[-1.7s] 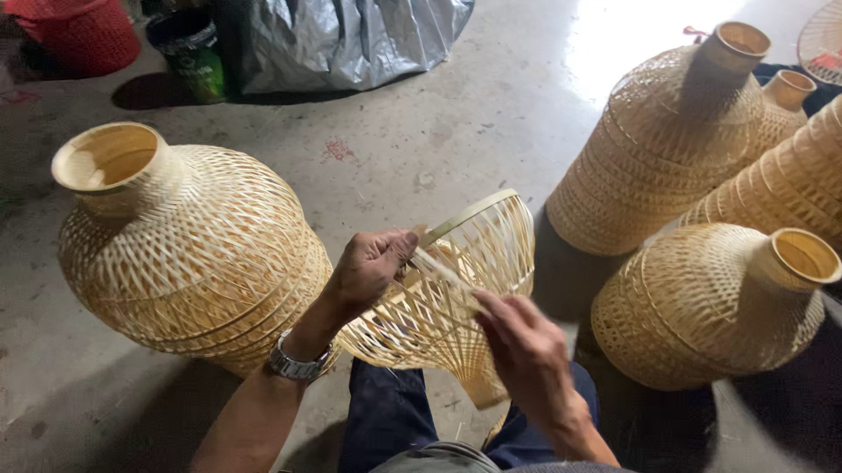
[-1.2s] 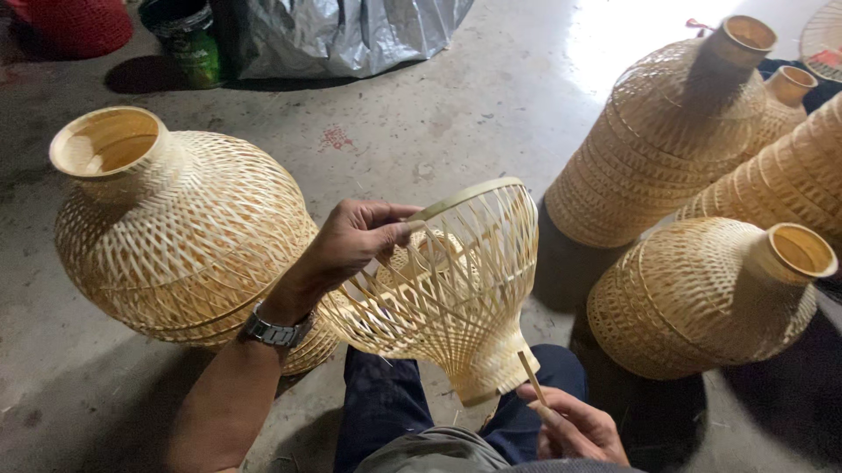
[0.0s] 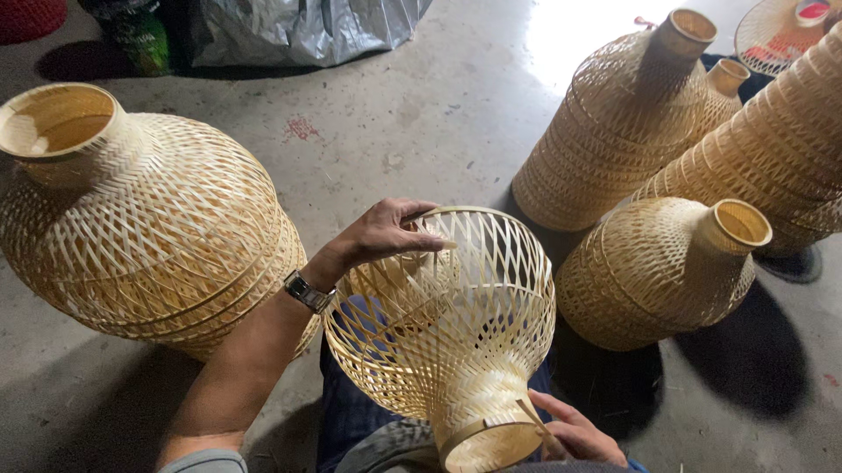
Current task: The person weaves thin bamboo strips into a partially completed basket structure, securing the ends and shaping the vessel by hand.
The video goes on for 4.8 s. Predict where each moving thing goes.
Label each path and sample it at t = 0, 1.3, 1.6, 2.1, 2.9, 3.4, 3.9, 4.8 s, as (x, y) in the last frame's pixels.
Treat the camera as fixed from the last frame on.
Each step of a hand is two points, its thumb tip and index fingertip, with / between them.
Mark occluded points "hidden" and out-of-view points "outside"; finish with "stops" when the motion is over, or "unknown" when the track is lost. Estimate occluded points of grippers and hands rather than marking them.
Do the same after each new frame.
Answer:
thin bamboo strip: (535, 420) (510, 352) (508, 338) (498, 343) (516, 375) (516, 374) (504, 376) (508, 374)
left hand: (439, 244)/(437, 209) (454, 287)/(431, 202) (450, 282)/(426, 207) (446, 292)/(428, 207) (443, 302)/(427, 212) (443, 300)/(427, 213) (443, 299)/(426, 212) (446, 280)/(445, 212)
right hand: (553, 450)/(540, 432) (525, 364)/(518, 361) (519, 352)/(511, 349) (506, 354)/(498, 350) (484, 324)/(489, 350) (483, 322)/(489, 348) (477, 323)/(481, 348) (486, 327)/(494, 350)

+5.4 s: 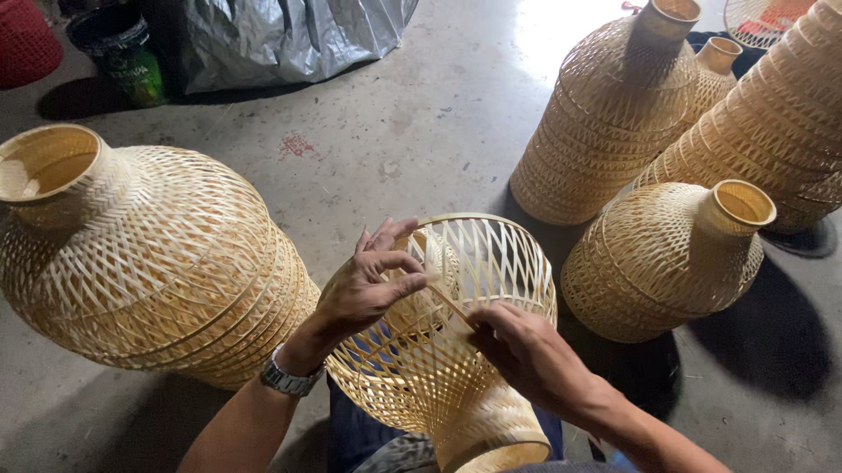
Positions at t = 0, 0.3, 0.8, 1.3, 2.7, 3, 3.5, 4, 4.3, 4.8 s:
thin bamboo strip: (460, 313) (503, 310) (547, 318) (589, 306) (485, 348) (485, 352) (489, 355) (485, 363) (488, 382) (490, 385)
left hand: (426, 283)/(423, 290) (412, 262)/(411, 276) (406, 254)/(408, 265) (410, 259)/(409, 266) (409, 282)/(406, 217) (394, 284)/(401, 221) (374, 266)/(389, 214) (419, 287)/(404, 229) (413, 258)/(405, 223) (413, 261)/(409, 227)
right hand: (472, 340)/(474, 328) (589, 363)/(585, 357) (704, 390)/(700, 383) (793, 364)/(772, 364) (499, 370)/(487, 348) (497, 368)/(490, 350) (501, 372)/(495, 355) (496, 376)/(492, 360) (495, 389)/(493, 374) (496, 396)/(492, 377)

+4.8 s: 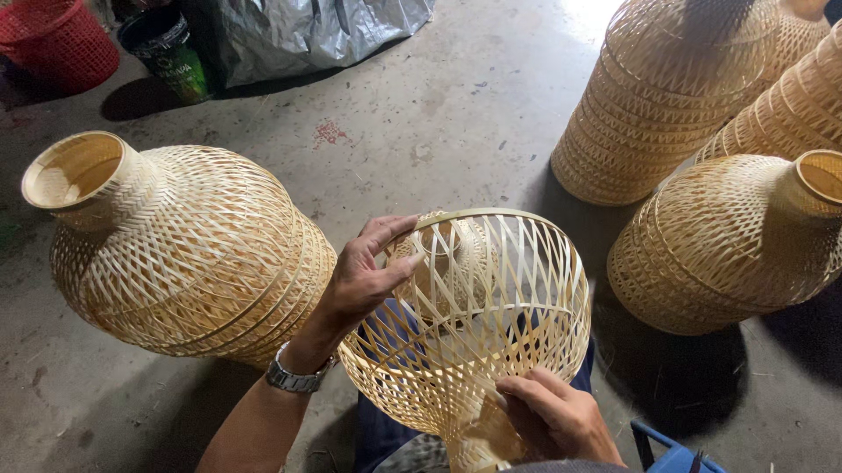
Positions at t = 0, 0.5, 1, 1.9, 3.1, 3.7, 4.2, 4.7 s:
partially woven bamboo basket: (466, 336) (467, 339) (484, 292) (452, 329) stops
thin bamboo strip: (503, 392) (503, 388) (561, 375) (531, 409) (502, 380) (497, 379) (509, 378) (504, 383)
left hand: (418, 260)/(417, 223) (413, 257)/(415, 221) (408, 201)/(421, 199) (393, 207)/(407, 202) (451, 317)/(421, 214) (448, 313)/(420, 215) (441, 309)/(421, 216) (453, 315)/(420, 213)
right hand: (509, 403)/(504, 383) (508, 402)/(507, 384) (564, 386)/(566, 368) (552, 433)/(543, 411) (487, 359)/(487, 357) (477, 346)/(475, 351) (497, 354)/(493, 350) (490, 358)/(487, 357)

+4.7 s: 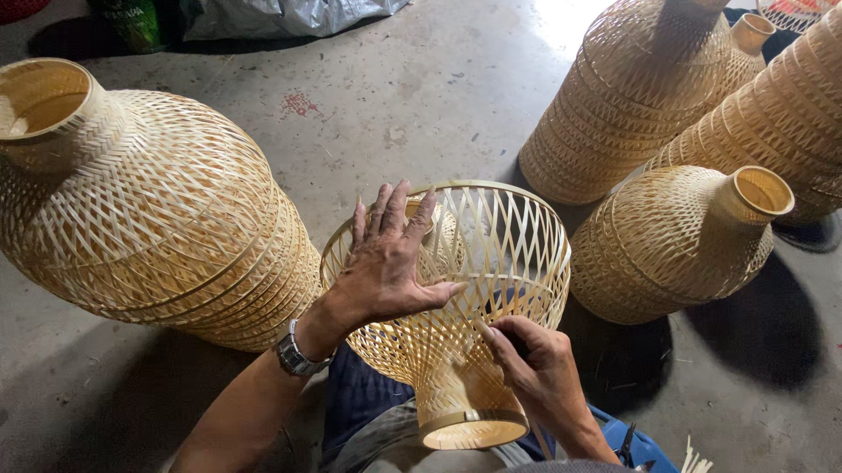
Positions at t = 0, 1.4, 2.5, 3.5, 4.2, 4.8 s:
right hand: (490, 336)/(486, 336) (486, 342)/(493, 338) (496, 347)/(497, 353) (502, 346)/(502, 363) (497, 342)/(491, 352) (496, 344)/(496, 359)

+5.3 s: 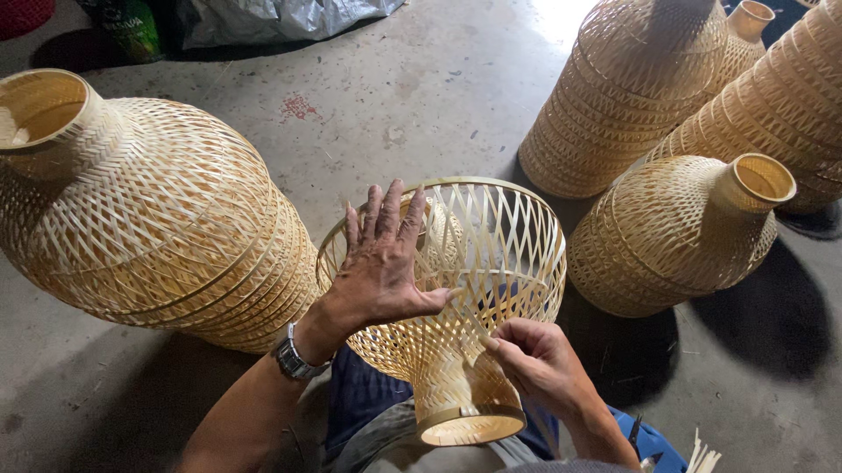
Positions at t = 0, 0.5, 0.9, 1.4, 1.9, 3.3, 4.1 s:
left hand: (448, 300)/(412, 191) (449, 301)/(414, 193) (448, 301)/(414, 193) (447, 302)/(414, 192) (446, 305)/(420, 195) (433, 288)/(416, 193) (430, 286)/(415, 191)
right hand: (489, 340)/(489, 357) (480, 331)/(479, 347) (485, 348)/(493, 354) (483, 336)/(491, 346) (486, 350)/(491, 356) (475, 331)/(478, 339) (470, 327)/(477, 332)

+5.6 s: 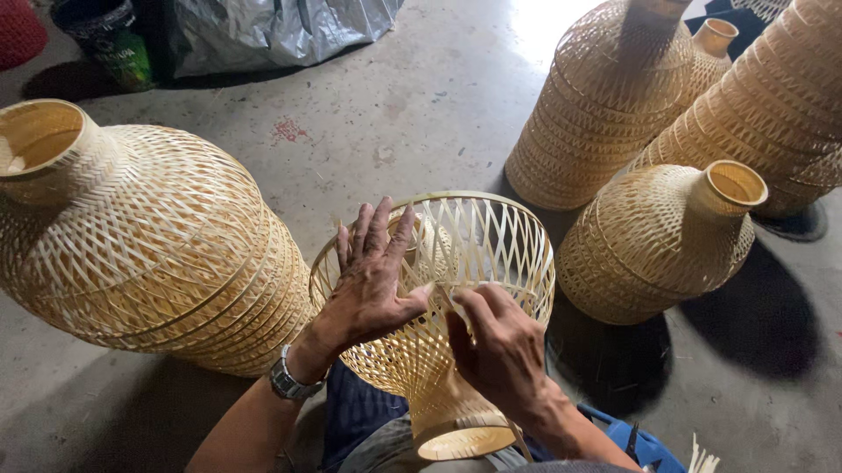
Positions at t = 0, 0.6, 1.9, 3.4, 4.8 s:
thin bamboo strip: (471, 352) (459, 344) (471, 350) (456, 328) (471, 340)
left hand: (425, 294)/(403, 204) (421, 304)/(406, 209) (421, 295)/(398, 207) (426, 295)/(402, 209) (435, 260)/(406, 207)
right hand: (448, 312)/(459, 302) (448, 301)/(455, 302) (469, 353)/(480, 351) (449, 296)/(450, 291) (473, 343)/(478, 348)

